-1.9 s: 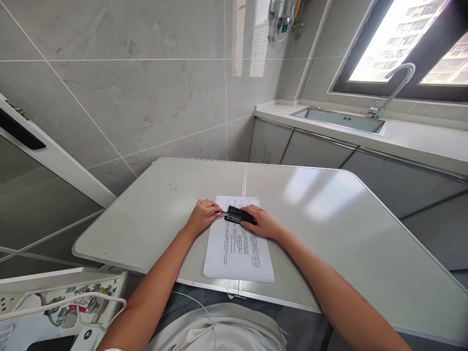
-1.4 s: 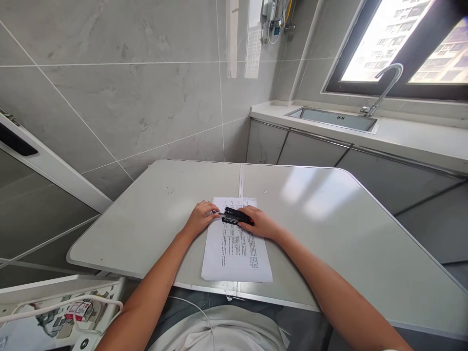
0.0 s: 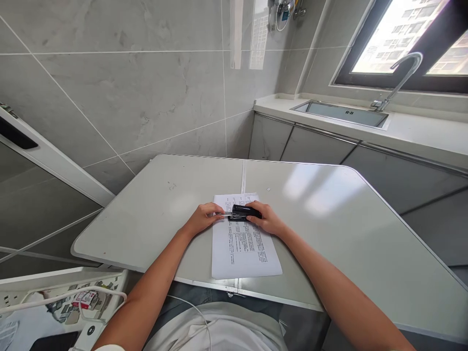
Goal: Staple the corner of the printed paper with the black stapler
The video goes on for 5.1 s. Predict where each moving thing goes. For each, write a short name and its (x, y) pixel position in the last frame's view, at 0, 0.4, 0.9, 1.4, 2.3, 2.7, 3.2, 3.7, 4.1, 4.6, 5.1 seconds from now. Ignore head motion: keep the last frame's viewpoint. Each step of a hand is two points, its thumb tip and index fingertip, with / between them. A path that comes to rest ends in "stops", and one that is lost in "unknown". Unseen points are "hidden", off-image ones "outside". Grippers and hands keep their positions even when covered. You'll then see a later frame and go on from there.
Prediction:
black stapler: (244, 213) (249, 216) (240, 228) (237, 220) (275, 207) (271, 207) (267, 200) (260, 198) stops
right hand: (247, 217)/(244, 210) (251, 217)/(247, 212) (240, 230)/(237, 222) (238, 223)/(236, 216) (276, 209)/(273, 203) (271, 208)/(269, 203) (267, 202)/(264, 196) (264, 200)/(255, 192) (263, 201)/(253, 193) stops

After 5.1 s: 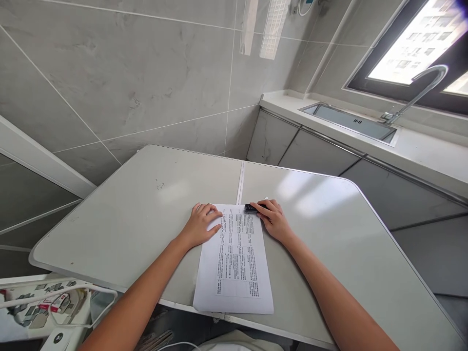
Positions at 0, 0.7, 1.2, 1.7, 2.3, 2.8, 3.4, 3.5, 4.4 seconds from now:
black stapler: (256, 209) (254, 209) (270, 204) (237, 226) (268, 229) (270, 233) (258, 237) (252, 235) (210, 218)
printed paper: (235, 255) (235, 255) (235, 255) (230, 255) (266, 256) (265, 257) (253, 263) (244, 260) (204, 243)
left hand: (219, 224)/(223, 217) (219, 224)/(223, 217) (219, 226)/(223, 218) (199, 186)/(188, 199) (193, 188)/(184, 198) (192, 187)/(183, 197) (192, 187)/(183, 197) (192, 186)/(183, 197) (180, 180)/(176, 195)
right hand: (261, 213)/(249, 204) (261, 216)/(245, 206) (279, 209)/(274, 192) (241, 237)/(236, 223) (273, 239)/(274, 234) (271, 208)/(269, 202) (246, 214)/(247, 197) (242, 212)/(244, 195) (224, 190)/(220, 186)

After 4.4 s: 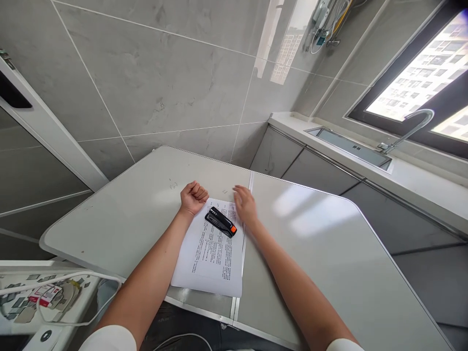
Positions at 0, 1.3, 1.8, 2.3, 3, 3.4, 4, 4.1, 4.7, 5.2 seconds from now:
printed paper: (214, 245) (214, 245) (214, 245) (214, 245) (214, 245) (214, 245) (214, 245) (214, 245) (217, 240) (228, 245)
left hand: (197, 180)/(191, 194) (202, 182)/(194, 195) (204, 184)/(195, 195) (205, 181)/(197, 196) (210, 186)/(202, 198) (206, 185)/(198, 196) (212, 187)/(204, 196) (211, 186)/(204, 195) (208, 184)/(202, 194) (212, 185)/(206, 195)
right hand: (237, 194)/(233, 191) (236, 221)/(239, 232) (239, 217)/(239, 225) (225, 235)/(228, 221) (242, 214)/(243, 214) (243, 215)/(242, 215) (240, 218)/(237, 217) (241, 220)/(238, 218) (244, 224)/(236, 223) (257, 234)/(249, 231)

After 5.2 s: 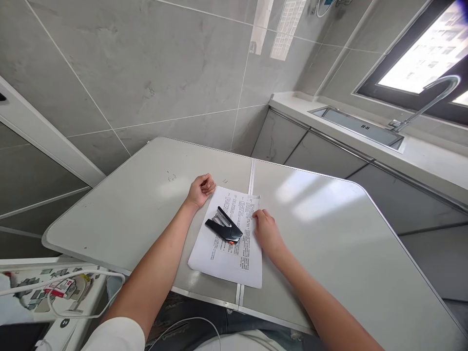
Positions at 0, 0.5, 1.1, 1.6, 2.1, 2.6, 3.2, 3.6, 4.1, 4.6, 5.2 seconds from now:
black stapler: (224, 227) (224, 227) (245, 228) (280, 201) (255, 218) (254, 218) (251, 218) (256, 212) (253, 208) (252, 222) (251, 223)
printed paper: (230, 235) (243, 239) stops
left hand: (210, 175)/(205, 186) (217, 179)/(210, 191) (236, 203)/(239, 202) (233, 204)/(237, 205) (237, 205)/(242, 205) (239, 206)/(243, 205) (238, 205)/(243, 204) (233, 195)/(243, 196) (236, 195)/(244, 197) (233, 187)/(236, 183) (240, 198)/(242, 193)
right hand: (259, 222)/(252, 220) (268, 217)/(263, 218) (240, 240)/(236, 227) (275, 205)/(274, 201) (250, 222)/(248, 215) (269, 219)/(259, 214) (270, 213)/(263, 206) (259, 218)/(255, 210) (260, 221)/(248, 216) (252, 229)/(252, 219) (241, 202)/(238, 206)

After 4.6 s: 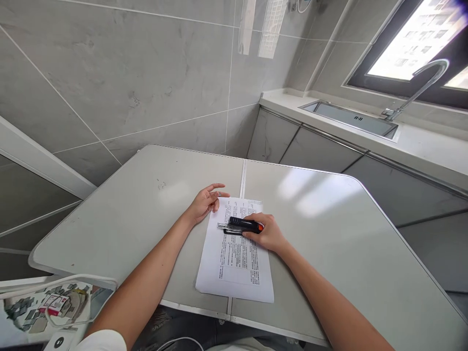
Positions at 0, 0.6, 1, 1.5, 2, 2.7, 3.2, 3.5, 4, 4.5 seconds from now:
small strip of staples: hidden hidden (226, 203) (280, 196) (279, 196) (278, 196) (275, 191) stops
small strip of staples: (216, 185) (216, 185) (216, 185) (216, 185) (216, 186) (215, 188) (216, 190) (226, 195) (231, 205) (232, 207)
left hand: (221, 192)/(225, 187) (226, 203)/(231, 197) (225, 199)/(228, 195) (215, 193)/(218, 187) (211, 193)/(216, 194) (212, 190)/(218, 190) (217, 192)/(218, 191) (225, 199)/(222, 197) (231, 211)/(231, 203) (232, 210)/(232, 204)
right hand: (243, 233)/(243, 223) (229, 206)/(226, 211) (231, 205)/(228, 210) (276, 197)/(274, 198) (275, 196)/(270, 191) (276, 195)/(271, 192) (246, 231)/(244, 218) (247, 229)/(247, 222) stops

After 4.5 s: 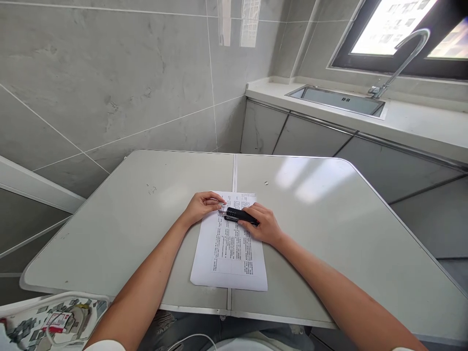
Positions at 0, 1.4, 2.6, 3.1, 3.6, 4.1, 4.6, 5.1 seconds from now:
black stapler: (241, 215) (245, 214) (242, 229) (278, 193) (266, 202) (261, 208) (253, 206) (252, 206)
printed paper: (231, 239) (231, 239) (231, 239) (235, 247) (223, 252) (225, 258) stops
small strip of staples: (223, 205) (227, 213) hidden hidden hidden hidden hidden hidden
left hand: (223, 207)/(223, 202) (224, 217)/(229, 213) (231, 239)/(232, 219) (233, 224)/(242, 214) (233, 226)/(244, 214) (237, 233)/(250, 222) (240, 234)/(250, 217) (241, 234)/(251, 217)
right hand: (240, 222)/(241, 215) (245, 216)/(246, 211) (240, 235)/(239, 226) (279, 193)/(279, 189) (266, 203)/(264, 198) (259, 211)/(256, 205) (256, 209)/(245, 202) (255, 209)/(243, 202)

